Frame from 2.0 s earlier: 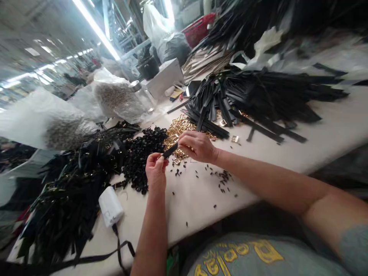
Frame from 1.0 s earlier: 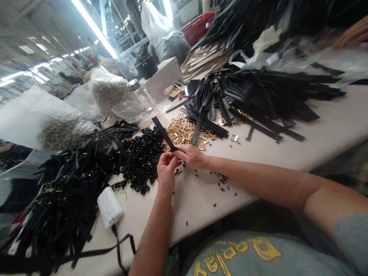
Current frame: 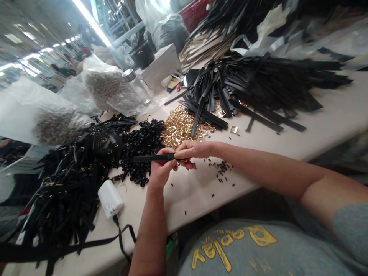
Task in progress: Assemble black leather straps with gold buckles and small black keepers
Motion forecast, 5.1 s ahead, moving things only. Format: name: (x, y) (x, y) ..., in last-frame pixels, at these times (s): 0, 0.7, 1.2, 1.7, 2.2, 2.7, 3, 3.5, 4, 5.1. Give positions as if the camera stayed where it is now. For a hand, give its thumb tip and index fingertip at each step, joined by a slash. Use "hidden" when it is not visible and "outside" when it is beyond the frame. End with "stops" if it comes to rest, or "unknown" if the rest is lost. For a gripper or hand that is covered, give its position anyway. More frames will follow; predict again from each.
black leather strap with gold buckle: (159, 158) (162, 137) (160, 141) (161, 141) (160, 143) (159, 144) (160, 144) (159, 146) (161, 145) (160, 150)
small black keeper loop: hidden hidden (161, 176) (161, 176) (161, 176) (161, 176) (161, 176) (164, 180) (165, 165) (165, 159)
left hand: (176, 159)/(172, 155) (142, 152)/(141, 150) (157, 164)/(157, 163) (154, 160)/(153, 159) (158, 177)/(158, 177) (158, 173)/(159, 173) (156, 172)/(157, 172) (162, 179)/(165, 177) (170, 160)/(173, 159) (166, 156)/(165, 154)
right hand: (174, 158)/(182, 166) (171, 144)/(180, 152) (172, 149)/(179, 156) (171, 150)/(178, 157) (171, 153)/(178, 158) (171, 155)/(178, 159) (171, 155)/(178, 158) (171, 156)/(179, 160) (172, 154)/(179, 159) (173, 158)/(181, 163)

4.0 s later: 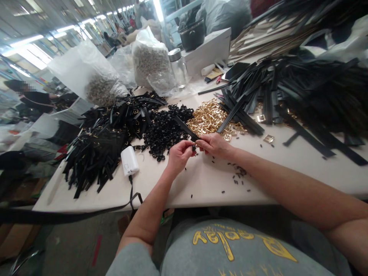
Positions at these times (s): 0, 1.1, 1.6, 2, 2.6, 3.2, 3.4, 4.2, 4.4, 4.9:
black leather strap with gold buckle: (187, 130) (185, 135) (192, 142) (190, 139) (184, 136) (193, 138) stops
left hand: (193, 147)/(195, 146) (190, 141)/(188, 140) (193, 144)/(192, 143) (193, 143)/(190, 142) (194, 144)/(191, 144) (192, 143)/(189, 143) (192, 142)/(188, 142) stops
right hand: (196, 142)/(200, 149) (195, 146)/(201, 153) (199, 149)/(205, 154) (198, 147)/(204, 154) (196, 140)/(198, 143) (196, 145)/(196, 142) (195, 144)/(194, 140) (194, 145)/(193, 141) (194, 145)/(193, 141) (194, 145)/(195, 144)

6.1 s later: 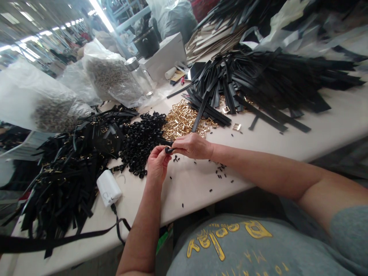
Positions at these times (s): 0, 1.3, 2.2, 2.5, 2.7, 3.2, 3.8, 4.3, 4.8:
black leather strap with gold buckle: (167, 145) (168, 142) (169, 142) (168, 142) (168, 142) (167, 145) (169, 147) (160, 144) (156, 159)
left hand: (168, 149)/(165, 149) (169, 149)/(165, 148) (173, 150)/(171, 144) (169, 148)/(169, 144) (168, 147)/(168, 145) (169, 149)/(164, 146) (174, 150)/(171, 147) (170, 149)/(167, 147) (178, 160)/(176, 152)
right hand: (171, 151)/(175, 151) (172, 147)/(177, 147) (172, 147)/(178, 147) (173, 147)/(178, 147) (172, 148)/(177, 148) (175, 148)/(169, 147) (172, 151)/(164, 137) (172, 148)/(164, 134) (174, 158)/(162, 150)

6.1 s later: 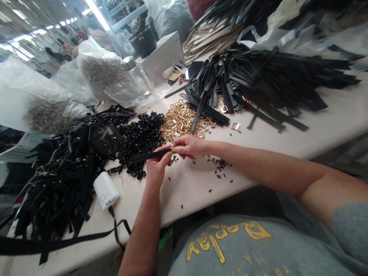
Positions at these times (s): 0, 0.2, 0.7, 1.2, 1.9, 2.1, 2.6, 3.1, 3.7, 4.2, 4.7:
black leather strap with gold buckle: (154, 156) (155, 154) (156, 156) (155, 156) (154, 159) (154, 153) (153, 150) (157, 147) (156, 148) (153, 150) (154, 150)
left hand: (171, 153)/(169, 148) (165, 149)/(167, 147) (168, 151)/(168, 149) (169, 151)/(169, 148) (169, 151)/(169, 149) (171, 151)/(169, 146) (170, 151)/(167, 145) (163, 149)/(165, 144) (164, 151)/(166, 145) (161, 148)/(164, 145) (165, 148)/(164, 146)

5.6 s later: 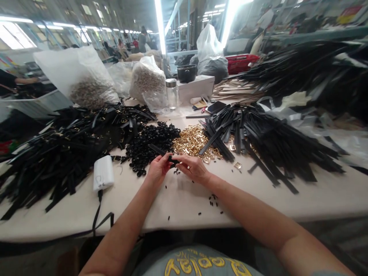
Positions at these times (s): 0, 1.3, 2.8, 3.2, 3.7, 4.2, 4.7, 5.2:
black leather strap with gold buckle: (163, 153) (165, 154) (166, 158) (168, 155) (165, 153) (169, 149) (170, 150) (167, 152)
left hand: (169, 154)/(169, 154) (175, 157)/(175, 156) (177, 161)/(175, 158) (179, 160)/(177, 158) (173, 156)/(172, 157) (178, 160)/(178, 156) (175, 157)/(177, 156) (172, 158)/(174, 157)
right hand: (177, 165)/(172, 160) (176, 163)/(181, 163) (180, 163)/(183, 165) (177, 164)/(179, 166) (176, 165)/(180, 167) stops

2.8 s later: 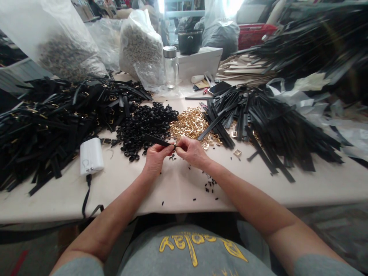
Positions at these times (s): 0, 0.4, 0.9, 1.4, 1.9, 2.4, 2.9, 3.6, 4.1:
black leather strap with gold buckle: (162, 143) (164, 139) (160, 137) (166, 133) (166, 134) (162, 136) (161, 138) (104, 139) (42, 149)
left hand: (173, 146)/(172, 143) (176, 145)/(173, 143) (169, 141)/(168, 141) (175, 145)/(175, 141) (171, 142)/(174, 141) (168, 143)/(170, 142) (165, 138)/(168, 140) (99, 130)/(98, 131) (38, 140)/(34, 145)

